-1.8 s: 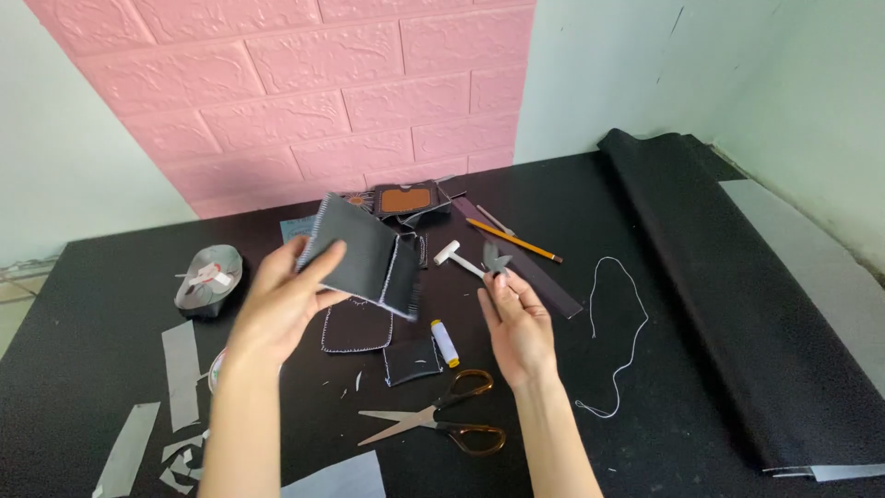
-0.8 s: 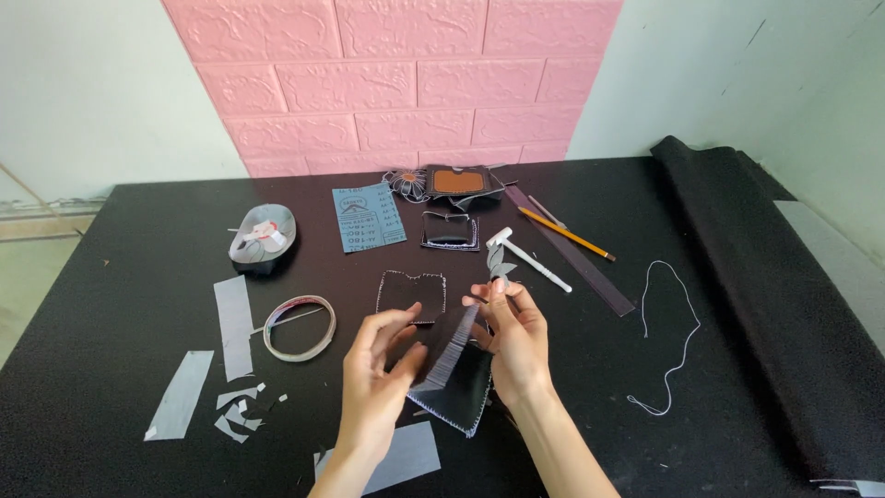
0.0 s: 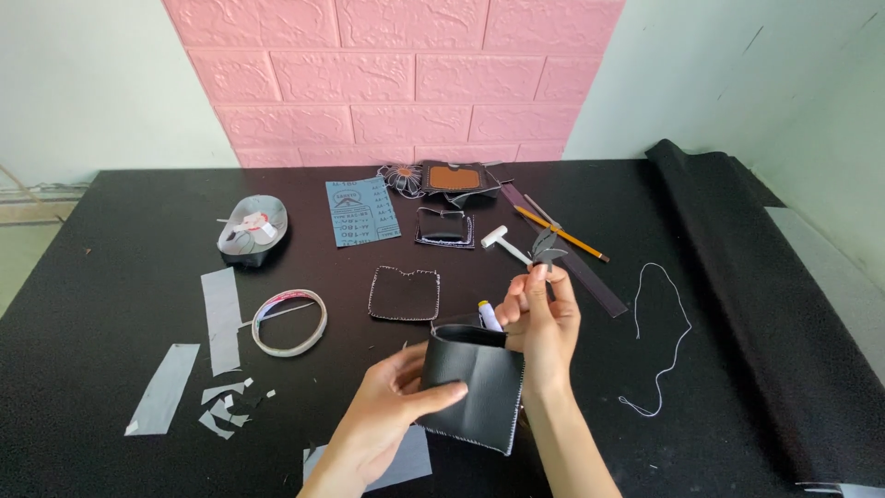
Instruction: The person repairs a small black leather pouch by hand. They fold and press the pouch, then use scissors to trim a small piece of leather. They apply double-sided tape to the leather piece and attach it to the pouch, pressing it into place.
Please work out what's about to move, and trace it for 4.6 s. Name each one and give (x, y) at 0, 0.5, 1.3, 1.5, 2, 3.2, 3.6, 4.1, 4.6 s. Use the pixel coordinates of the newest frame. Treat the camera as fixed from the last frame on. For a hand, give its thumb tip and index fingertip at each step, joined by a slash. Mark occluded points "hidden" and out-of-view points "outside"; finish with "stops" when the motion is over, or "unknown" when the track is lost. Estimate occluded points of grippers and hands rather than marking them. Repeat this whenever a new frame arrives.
black stitched leather wallet pouch: (473, 387) (409, 331) (381, 313) (390, 309) (409, 319) (415, 330) stops
leaf-shaped leather cutout: (545, 250) (418, 312) (467, 289) (468, 281) (441, 288) (410, 326) (412, 321) (409, 326) (417, 324)
left hand: (463, 391)/(457, 348) (391, 324)/(413, 317) (374, 315)/(384, 306) (370, 318)/(371, 308) (383, 325)/(406, 318) (423, 353)/(407, 330) (392, 335)/(412, 317) (384, 322)/(413, 319) (385, 317)/(405, 325)
right hand: (539, 270)/(527, 278) (439, 323)/(440, 323) (470, 314)/(462, 311) (473, 304)/(469, 304) (455, 307)/(451, 309) (433, 336)/(430, 333) (431, 328)/(436, 329) (430, 340)/(434, 332) (431, 338)/(436, 328)

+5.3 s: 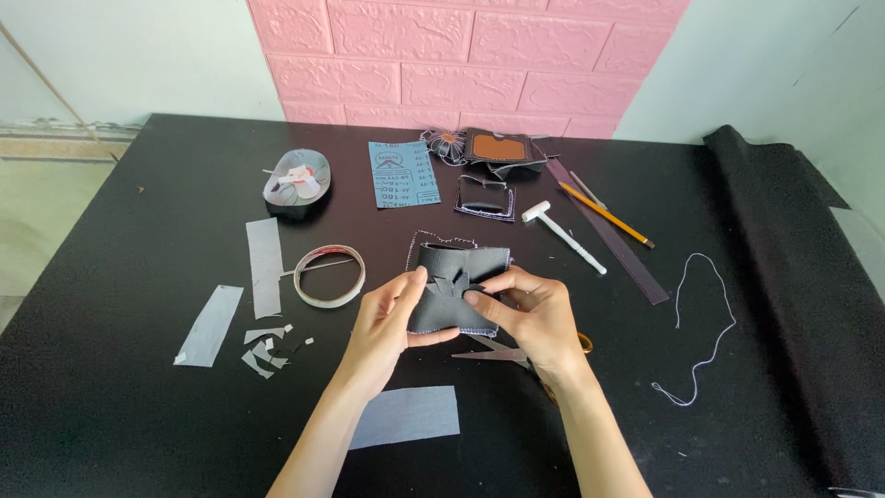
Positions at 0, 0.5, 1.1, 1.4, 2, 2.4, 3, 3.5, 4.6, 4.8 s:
leaf-shaped leather cutout: (451, 286) (447, 288) (474, 261) (466, 264) (479, 269) (471, 289) (450, 292) (444, 291) (438, 280) (437, 281)
left hand: (424, 273)/(446, 286) (461, 305)/(454, 276) (450, 301)/(444, 277) (454, 301)/(449, 279) (427, 280)/(440, 273) (439, 284)/(452, 275) (435, 275)/(448, 291) (453, 296)/(450, 284) (447, 295)/(432, 270) (445, 294)/(430, 274)
right hand: (468, 303)/(476, 293) (462, 298)/(473, 290) (482, 274)/(494, 273) (474, 279)/(489, 277) (491, 282)/(504, 281) (480, 297)/(491, 295) (461, 310)/(474, 302) (464, 307)/(477, 301) (468, 289)/(489, 244) (468, 288)/(489, 245)

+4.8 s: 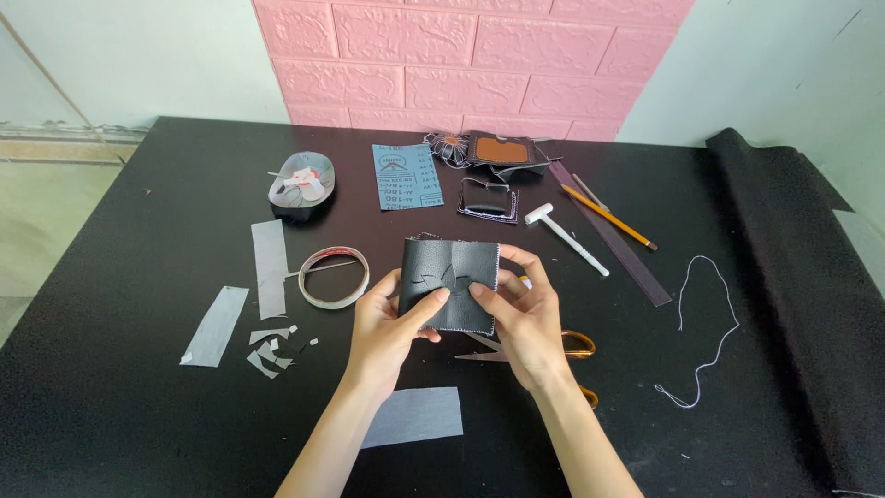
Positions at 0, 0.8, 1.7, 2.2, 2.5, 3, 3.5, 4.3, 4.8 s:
black stitched leather wallet pouch: (449, 286) (458, 297) (458, 296) (456, 300) (456, 299) (457, 297) (450, 305) (452, 300) (443, 296)
left hand: (449, 295)/(434, 275) (467, 303)/(456, 281) (449, 287)/(449, 282) (453, 293)/(449, 284) (457, 303)/(450, 285) (428, 281)/(439, 275) (409, 275)/(416, 320) (454, 313)/(437, 268) (444, 304)/(421, 263)
right hand: (472, 290)/(492, 247) (460, 297)/(493, 247) (461, 292)/(490, 251) (459, 297)/(489, 253) (458, 301)/(488, 253) (460, 301)/(492, 252) (452, 309)/(485, 257) (453, 304)/(487, 250) (476, 281)/(483, 252)

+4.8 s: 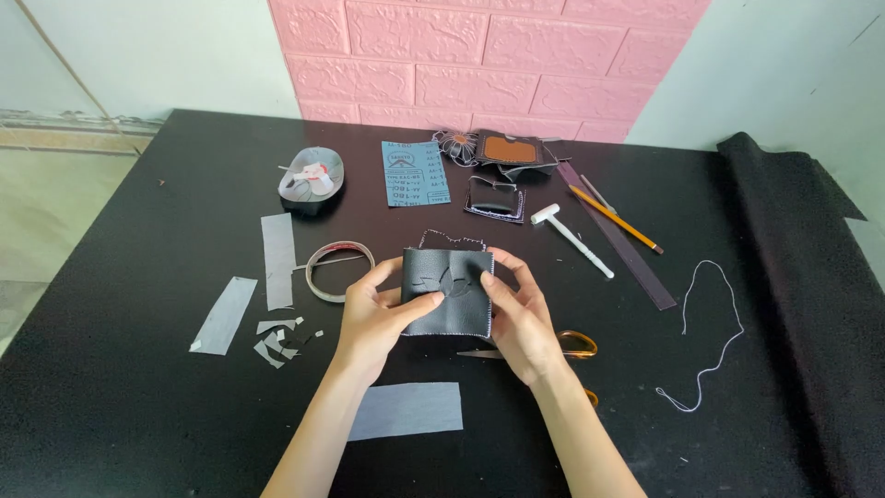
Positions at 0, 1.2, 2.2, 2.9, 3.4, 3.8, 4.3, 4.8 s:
black stitched leather wallet pouch: (447, 292) (455, 295) (457, 296) (457, 297) (433, 277) (420, 267) (459, 290) (436, 269)
leaf-shaped leather cutout: (445, 284) (447, 294) (452, 291) (453, 292) (432, 279) (417, 266) (455, 286) (535, 247)
left hand: (447, 300)/(426, 259) (453, 314)/(443, 274) (455, 309)/(443, 275) (456, 305)/(444, 275) (433, 283)/(416, 255) (417, 276)/(398, 248) (454, 296)/(441, 265) (406, 263)/(411, 255)
right hand: (479, 278)/(487, 250) (453, 307)/(480, 255) (454, 306)/(490, 260) (454, 309)/(491, 256) (473, 287)/(522, 238) (483, 285)/(498, 264) (458, 299)/(474, 294) (538, 261)/(533, 268)

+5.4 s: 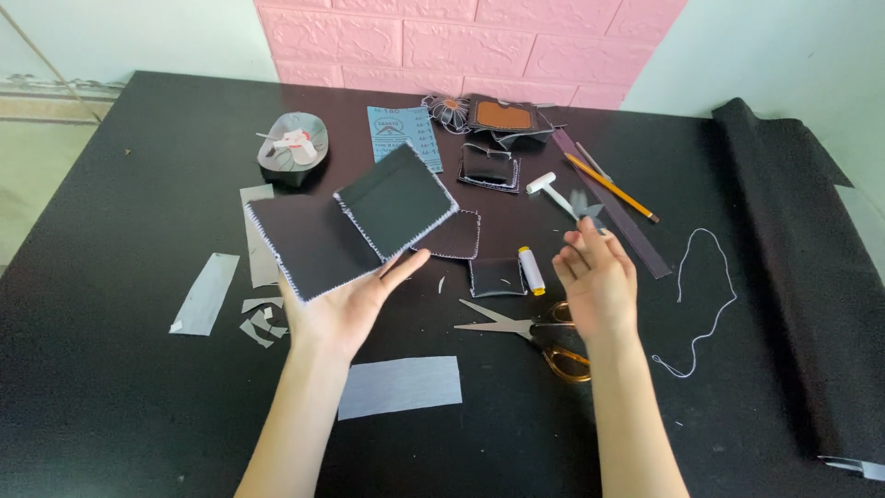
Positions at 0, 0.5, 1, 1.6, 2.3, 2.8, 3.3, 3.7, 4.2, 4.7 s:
black stitched leather wallet pouch: (351, 228) (356, 226) (367, 222) (341, 185) (486, 239) stops
leaf-shaped leather cutout: (585, 209) (482, 284) (506, 254) (597, 212) (637, 206) (619, 206) (650, 201) stops
small black leather pocket piece: (496, 277) (499, 274) (546, 255) (558, 216) (594, 211) (568, 202) (594, 196) (596, 194) (583, 198) (587, 199)
left hand: (282, 233)/(350, 207) (264, 228)/(331, 202) (294, 227)/(346, 215) (260, 233)/(299, 207) (421, 203)/(428, 197) (449, 295)/(443, 276) (530, 310)/(513, 287) (500, 307)/(482, 311) (417, 315)/(482, 303) (335, 309)/(387, 296)
right hand: (585, 221)/(581, 231) (505, 284)/(501, 271) (524, 256)/(524, 248) (595, 220)/(588, 220) (633, 219)/(622, 221) (613, 222)/(607, 216) (646, 218)/(634, 218) stops

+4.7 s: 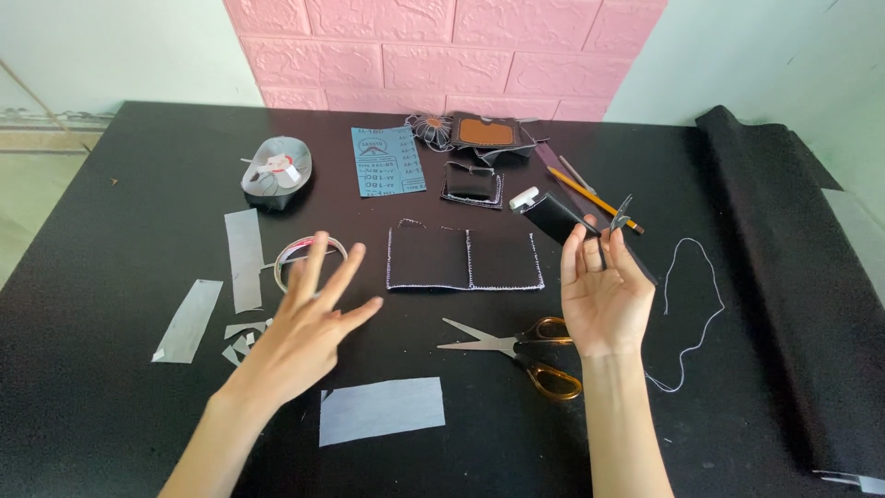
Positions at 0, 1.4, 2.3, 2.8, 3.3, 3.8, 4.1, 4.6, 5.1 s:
leaf-shaped leather cutout: (621, 216) (608, 220) (396, 314) (386, 320) (390, 318) (407, 305) (410, 324) (542, 238) (616, 230)
small black leather pocket piece: (555, 219) (547, 229) (357, 328) (350, 338) (352, 338) (366, 324) (368, 323) (355, 298) (407, 239)
left hand: (317, 332)/(371, 317) (284, 383)/(291, 388) (289, 423)/(331, 379) (304, 409)/(316, 366) (266, 368)/(273, 328) (266, 341)/(264, 329) (353, 335)/(360, 330) (349, 321)/(346, 298) (406, 247)/(417, 241)
right hand: (617, 232)/(606, 228) (599, 236)/(598, 236) (402, 331)/(398, 330) (393, 335)/(387, 335) (396, 335)/(392, 334) (412, 324)/(411, 322) (412, 337)/(409, 340) (541, 257)/(534, 262) (608, 247)/(604, 251)

